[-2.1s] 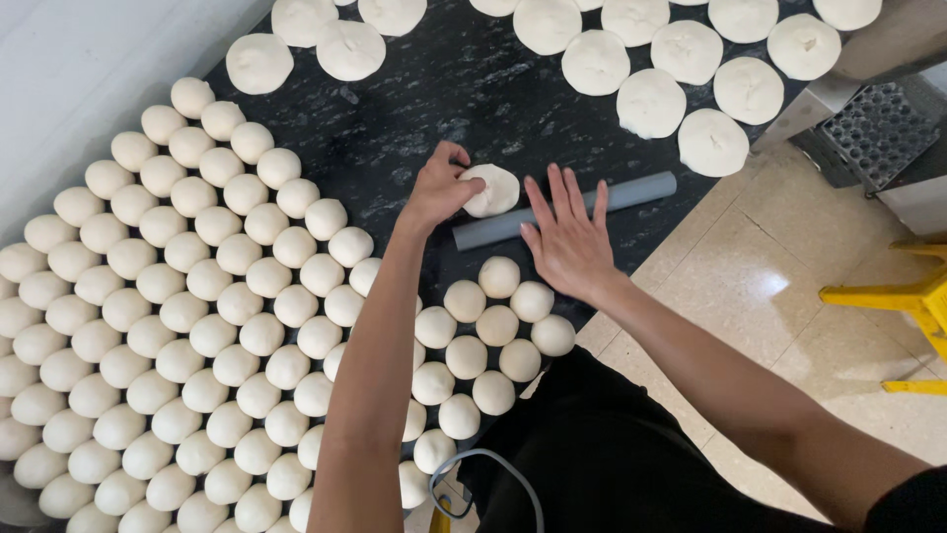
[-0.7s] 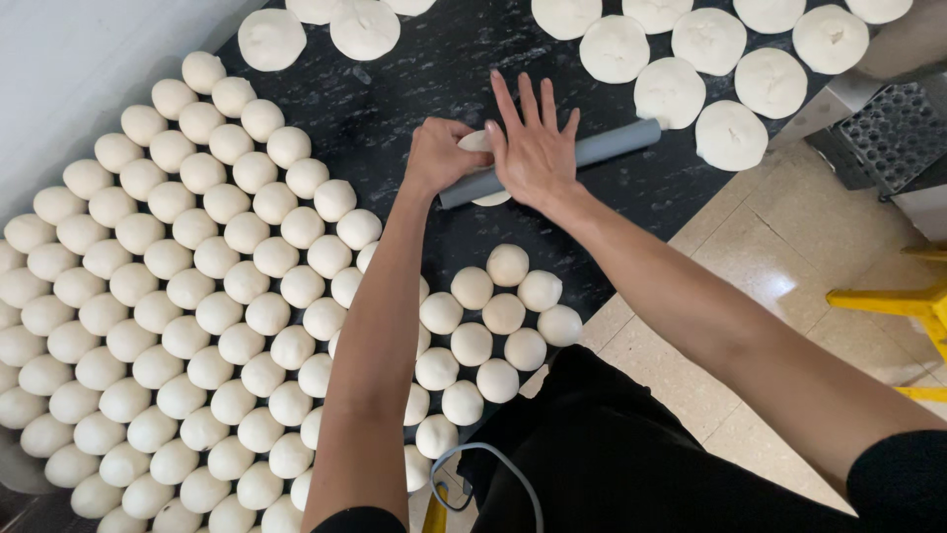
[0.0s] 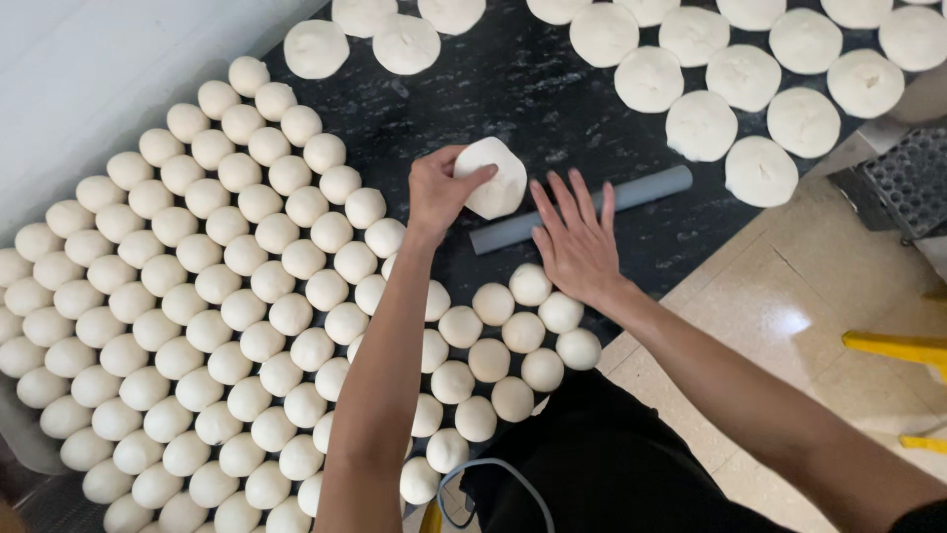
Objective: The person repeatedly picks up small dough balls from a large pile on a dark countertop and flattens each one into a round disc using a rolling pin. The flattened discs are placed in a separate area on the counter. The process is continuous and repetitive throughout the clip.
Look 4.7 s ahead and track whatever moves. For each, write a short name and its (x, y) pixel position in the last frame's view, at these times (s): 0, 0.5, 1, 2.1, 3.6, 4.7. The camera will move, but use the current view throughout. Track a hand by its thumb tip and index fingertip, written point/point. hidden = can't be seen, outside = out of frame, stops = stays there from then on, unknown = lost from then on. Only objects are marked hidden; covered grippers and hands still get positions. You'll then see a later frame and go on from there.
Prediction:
gray rolling pin: (582, 209) (599, 195) (603, 174) (646, 215) (601, 221) (582, 226)
white dough piece: (491, 176) (382, 94) stops
white dough piece: (531, 283) (531, 283) (531, 283) (535, 217) (530, 188) (509, 188)
left hand: (492, 170)/(481, 151) (369, 72)/(345, 67) (510, 249)/(497, 214) (557, 200)/(518, 156) (522, 192)/(509, 166) (504, 183)/(491, 169)
right hand: (533, 223)/(532, 175) (549, 220)/(551, 180) (553, 196)/(560, 156) (614, 213)/(632, 169) (570, 249)/(575, 197) (546, 242)/(550, 191)

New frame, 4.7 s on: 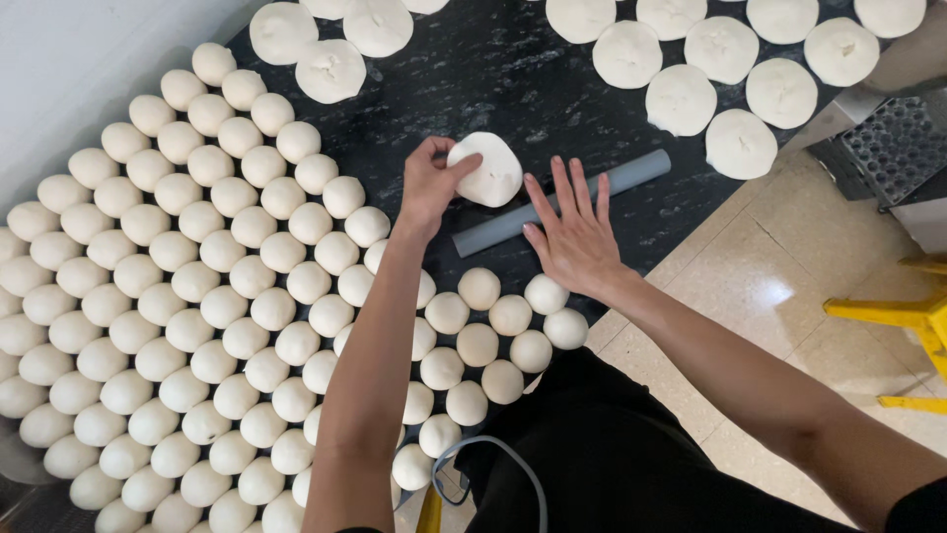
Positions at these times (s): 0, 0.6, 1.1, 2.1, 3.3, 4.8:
gray rolling pin: (562, 203) (560, 200) (554, 198) (602, 187) (622, 182) (563, 166)
white dough piece: (485, 169) (474, 172) (468, 168) (499, 17) (492, 13) (492, 13)
white dough piece: (478, 287) (478, 287) (478, 287) (478, 287) (513, 174) (507, 168)
left hand: (480, 164)/(466, 149) (471, 168)/(453, 153) (465, 162)/(454, 149) (491, 2)/outside (510, 162)/(515, 138) (517, 158)/(515, 137)
right hand: (526, 222)/(528, 169) (523, 225)/(526, 173) (510, 207)/(507, 158) (548, 208)/(557, 169) (586, 184)/(598, 145) (522, 148)/(528, 101)

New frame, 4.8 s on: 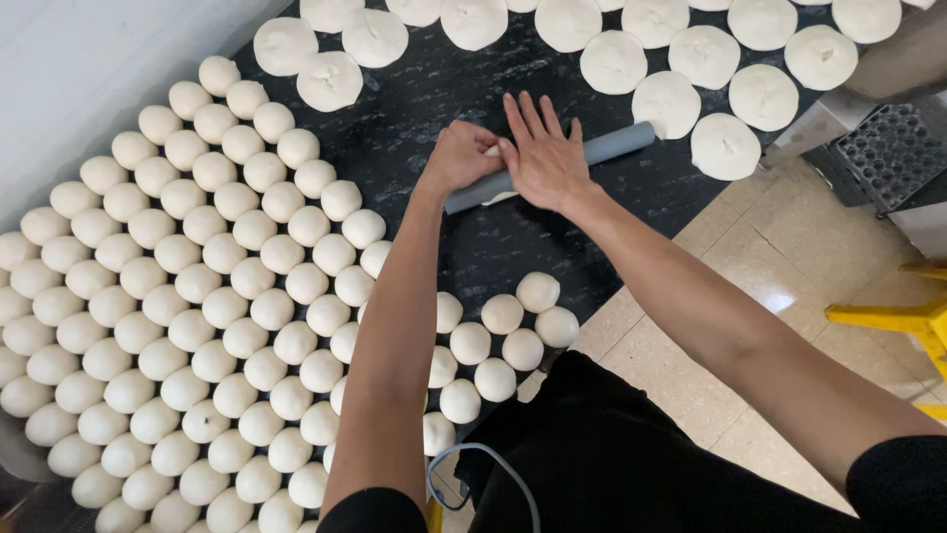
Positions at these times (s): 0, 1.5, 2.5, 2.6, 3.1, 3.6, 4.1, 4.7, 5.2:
gray rolling pin: (549, 167) (557, 183) (558, 192) (564, 185) (565, 182) (546, 168) (614, 202) (628, 195) (603, 216)
white dough piece: (496, 170) (478, 176) (457, 160) (448, 137) (433, 72) stops
white dough piece: (537, 292) (537, 292) (537, 292) (537, 292) (537, 292) (557, 286) (526, 181) (498, 201) (496, 205)
left hand: (506, 162)/(505, 142) (478, 177)/(464, 153) (462, 159)/(448, 134) (452, 132)/(434, 110) (413, 60)/(388, 49) (561, 300)/(564, 270) (512, 171)/(516, 149) (566, 184)/(544, 135) (499, 200)/(486, 178)
right hand: (509, 151)/(515, 106) (503, 178)/(506, 130) (522, 213)/(518, 172) (529, 209)/(528, 171) (526, 206)/(525, 170) (497, 171)/(504, 143) (565, 199)/(576, 157) (593, 200)/(612, 153) (581, 241)/(565, 208)

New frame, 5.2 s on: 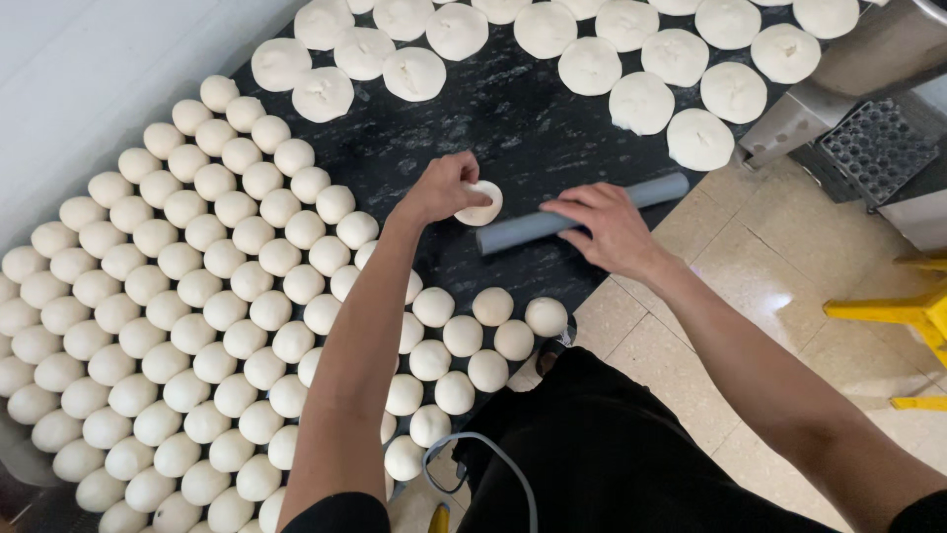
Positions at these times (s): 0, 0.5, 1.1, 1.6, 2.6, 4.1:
gray rolling pin: (583, 212) (542, 194) (534, 183) (537, 187) (533, 205) (566, 187)
white dough piece: (478, 203) (488, 188) (478, 186) (477, 189) (454, 201) (505, 57)
left hand: (484, 199)/(472, 179) (500, 184)/(495, 169) (489, 175)/(486, 163) (483, 186)/(470, 159) (453, 201)/(439, 180) (471, 43)/(469, 45)
right hand: (563, 237)/(546, 205) (502, 171)/(505, 127) (490, 160)/(496, 116) (490, 172)/(494, 131) (494, 224)/(495, 177) (518, 205)/(520, 167)

